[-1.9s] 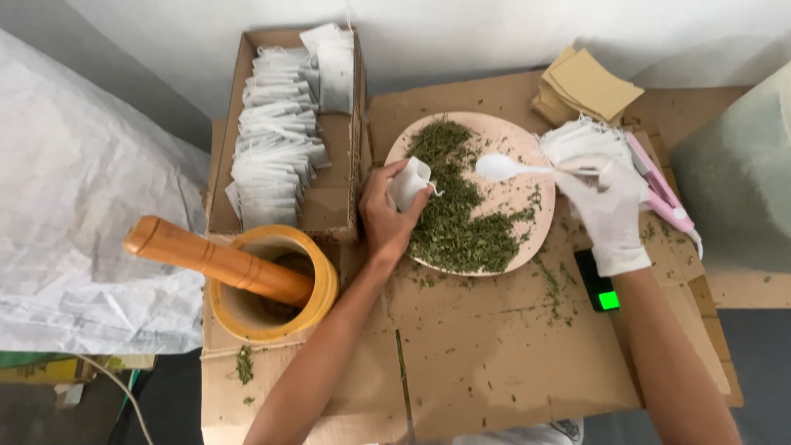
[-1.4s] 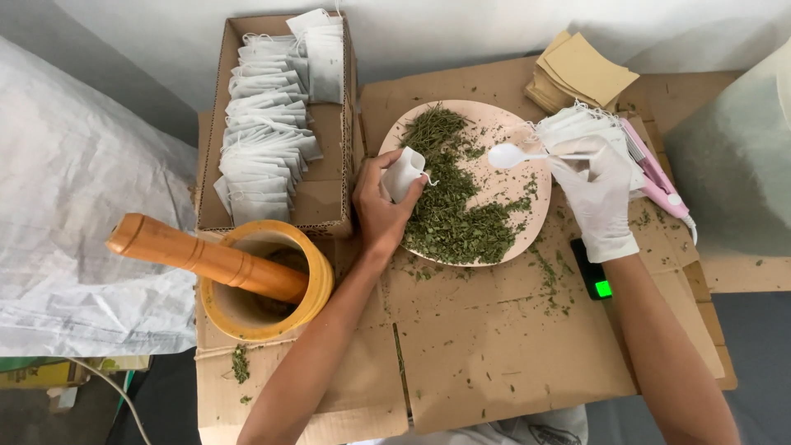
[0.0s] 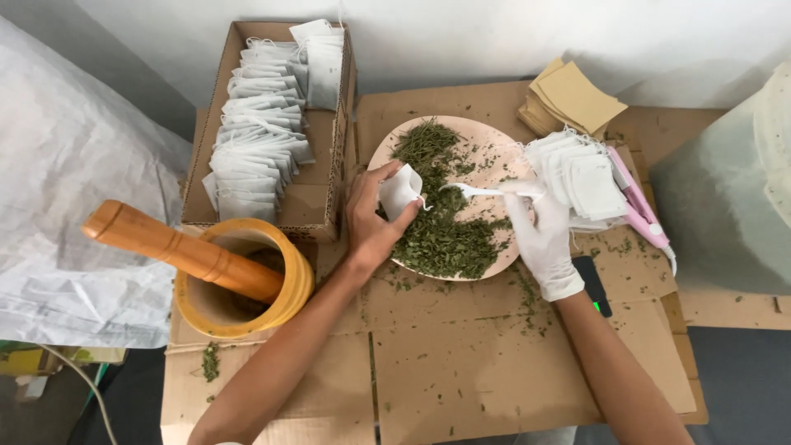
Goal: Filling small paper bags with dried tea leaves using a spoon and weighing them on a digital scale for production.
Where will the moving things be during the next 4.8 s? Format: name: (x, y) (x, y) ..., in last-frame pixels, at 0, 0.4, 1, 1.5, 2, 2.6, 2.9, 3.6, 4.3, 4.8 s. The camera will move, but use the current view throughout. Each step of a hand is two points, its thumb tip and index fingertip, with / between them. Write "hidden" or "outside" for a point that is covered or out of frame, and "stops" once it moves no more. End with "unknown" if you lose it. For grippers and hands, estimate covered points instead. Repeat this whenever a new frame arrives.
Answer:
white plastic spoon: (481, 192) (492, 184) (466, 229) (528, 207) (501, 188) (494, 196) (522, 192) (505, 186) (445, 194) (466, 183)
small white paper tea bag: (399, 190) (400, 191) (397, 194) (398, 192) (401, 195) (403, 197) (406, 198) (407, 201) (414, 205) (401, 197)
left hand: (417, 202)/(395, 165) (417, 203)/(399, 168) (415, 204)/(393, 167) (414, 203)/(396, 167) (419, 207)/(399, 170) (423, 209)/(402, 170) (425, 212)/(404, 173) (427, 214)/(408, 175) (429, 220)/(417, 182) (416, 210)/(397, 172)
right hand: (508, 194)/(503, 188) (522, 188)/(514, 186) (494, 206)/(489, 204) (558, 186)/(545, 199) (536, 181)/(528, 178) (522, 185)/(517, 181) (554, 178)/(545, 182) (540, 174)/(534, 174) (470, 179)/(456, 182) (509, 183)/(496, 182)

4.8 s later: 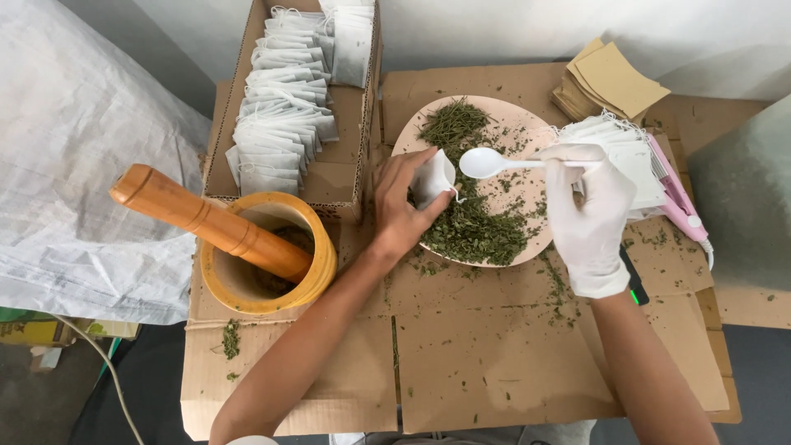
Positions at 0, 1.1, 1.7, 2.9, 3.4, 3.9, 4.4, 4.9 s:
white plastic spoon: (510, 163) (541, 165) (522, 174) (528, 175) (517, 161) (485, 172) (518, 162) (518, 189)
left hand: (447, 193)/(432, 151) (441, 186)/(422, 147) (444, 184)/(424, 146) (452, 195)/(434, 154) (458, 201)/(443, 158) (459, 200)/(446, 159) (455, 196)/(439, 154) (450, 190)/(429, 149)
right hand: (558, 163)/(545, 162) (580, 158)/(571, 161) (556, 169)/(546, 164) (569, 164)/(559, 165) (560, 143)/(548, 148) (512, 154)/(498, 157) (570, 155)/(554, 156) (563, 174)/(551, 175)

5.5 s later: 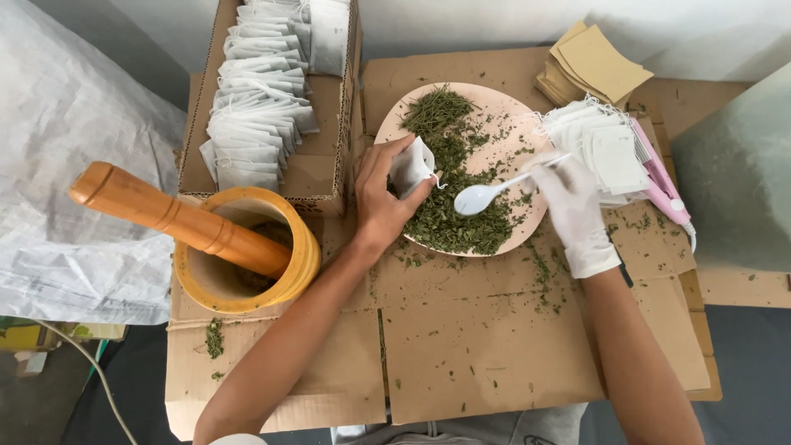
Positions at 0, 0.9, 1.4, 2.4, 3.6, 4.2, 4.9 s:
white plastic spoon: (497, 189) (478, 199) (537, 187) (514, 213) (502, 177) (501, 183) (522, 161)
right hand: (529, 167)/(517, 169) (515, 185)/(502, 184) (584, 162)/(573, 162) (545, 183)/(530, 186) (536, 165)/(521, 164) (525, 175)/(516, 172) (565, 151)/(552, 150)

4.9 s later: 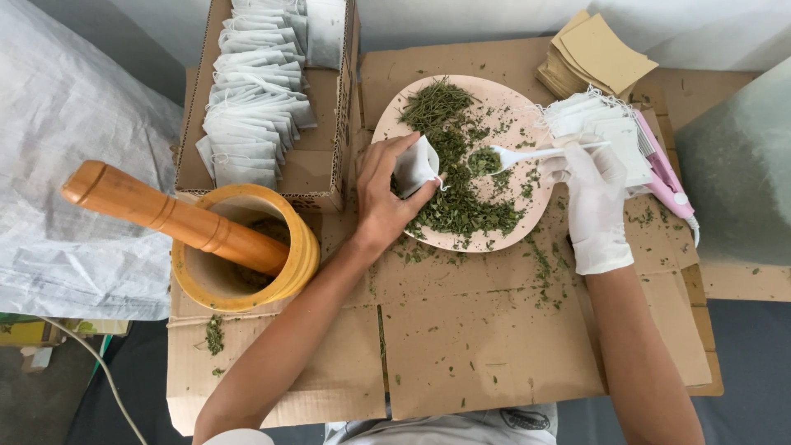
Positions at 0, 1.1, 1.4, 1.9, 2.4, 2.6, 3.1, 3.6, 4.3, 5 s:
white plastic spoon: (523, 156) (484, 152) (481, 153) (486, 155) (500, 158) (513, 156) (507, 188) (494, 189) stops
small white paper tea bag: (415, 166) (422, 172) (421, 172) (422, 172) (419, 171) (421, 171) (414, 167) (454, 146) (468, 154) (465, 173)
left hand: (436, 183)/(414, 140) (443, 186)/(424, 142) (442, 186)/(424, 143) (442, 186)/(423, 142) (441, 186)/(423, 141) (441, 185)/(421, 141) (439, 178)/(407, 133) (479, 160)/(446, 118) (445, 153)/(451, 152) (459, 165)/(464, 169)
right hand: (567, 145)/(553, 144) (523, 138)/(506, 145) (509, 142)/(494, 145) (523, 147)/(508, 149) (551, 153)/(539, 153) (563, 154)/(552, 153) (531, 193)/(581, 157) (452, 201)/(472, 161) (492, 154)/(494, 138) (489, 164)/(491, 159)

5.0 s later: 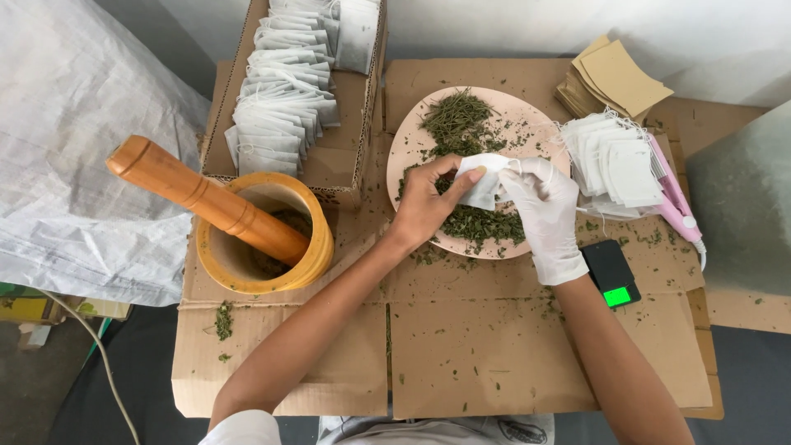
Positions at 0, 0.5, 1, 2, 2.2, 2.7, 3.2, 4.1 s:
white plastic spoon: (510, 196) (510, 196) (513, 181) (533, 167) (523, 168) (510, 177) (506, 181) (524, 165)
small white paper tea bag: (483, 179) (454, 150) (452, 149) (481, 164) (484, 168) (473, 172) (469, 179) (451, 155)
left hand: (481, 170)/(484, 175) (453, 150)/(459, 148) (459, 163)/(446, 139) (471, 177)/(471, 154) (464, 167)/(469, 158) (454, 154)/(465, 152) (458, 155)/(468, 157) (426, 134)/(441, 140)
right hand: (506, 174)/(509, 169) (519, 188)/(537, 183) (521, 186)/(532, 184) (546, 161)/(544, 167) (525, 172)/(526, 167) (510, 179)/(514, 174) (505, 182)/(508, 176) (532, 170)/(538, 163)

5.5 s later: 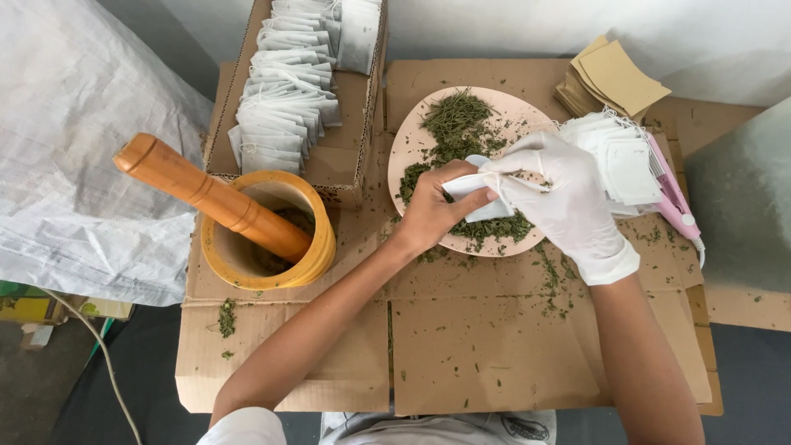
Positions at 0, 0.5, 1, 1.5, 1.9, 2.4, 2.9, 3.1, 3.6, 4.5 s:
small white paper tea bag: (482, 194) (483, 180) (495, 171) (490, 179) (484, 186) (482, 191) (489, 168) (488, 168) (497, 167) (535, 187)
left hand: (494, 193)/(496, 183) (489, 189)/(494, 178) (496, 195)/(500, 175) (485, 176)/(492, 177) (490, 184)/(487, 182) (495, 189)/(498, 175) (486, 188)/(497, 185) (482, 185)/(485, 183) (490, 190)/(495, 186) (501, 186)/(507, 196)
right hand: (500, 173)/(492, 165) (505, 163)/(506, 160) (512, 179)/(514, 166) (518, 171)/(518, 176) (510, 174)/(511, 172) (501, 179)/(503, 176) (502, 175)/(504, 166) (498, 172)/(500, 160) (508, 172)/(511, 162) (567, 181)/(576, 170)

